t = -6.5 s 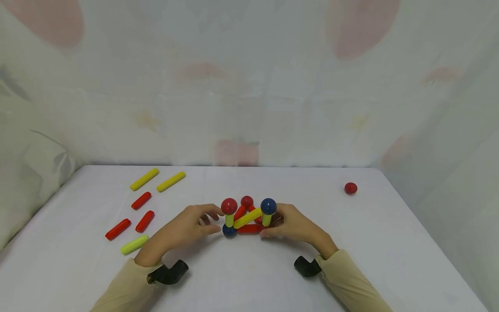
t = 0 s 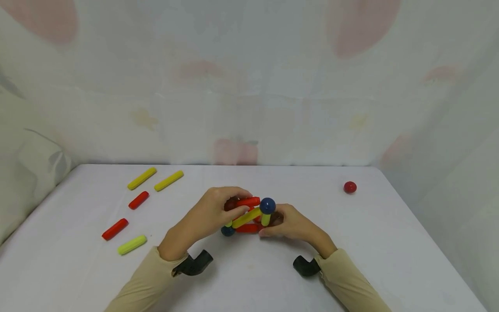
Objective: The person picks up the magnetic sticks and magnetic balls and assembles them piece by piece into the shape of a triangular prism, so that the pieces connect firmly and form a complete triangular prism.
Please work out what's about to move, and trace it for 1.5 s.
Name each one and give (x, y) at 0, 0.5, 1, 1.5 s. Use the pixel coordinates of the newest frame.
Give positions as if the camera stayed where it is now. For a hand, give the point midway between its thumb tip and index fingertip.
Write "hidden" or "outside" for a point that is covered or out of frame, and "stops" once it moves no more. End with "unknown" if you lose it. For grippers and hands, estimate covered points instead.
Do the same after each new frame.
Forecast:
long yellow magnetic stick: (246, 218) (247, 218) (250, 217) (258, 213)
short red magnetic stick: (248, 202) (248, 206) (252, 205) (259, 201)
left hand: (244, 206) (244, 210) (238, 202) (229, 195)
right hand: (253, 228) (253, 228) (255, 226) (262, 215)

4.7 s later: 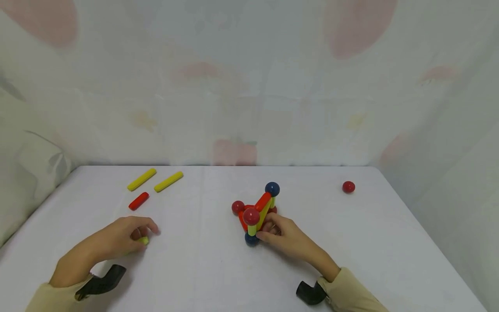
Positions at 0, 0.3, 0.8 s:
short lime-green magnetic stick: (143, 241) (156, 237) (157, 236)
left hand: (145, 242) (157, 240) (158, 240)

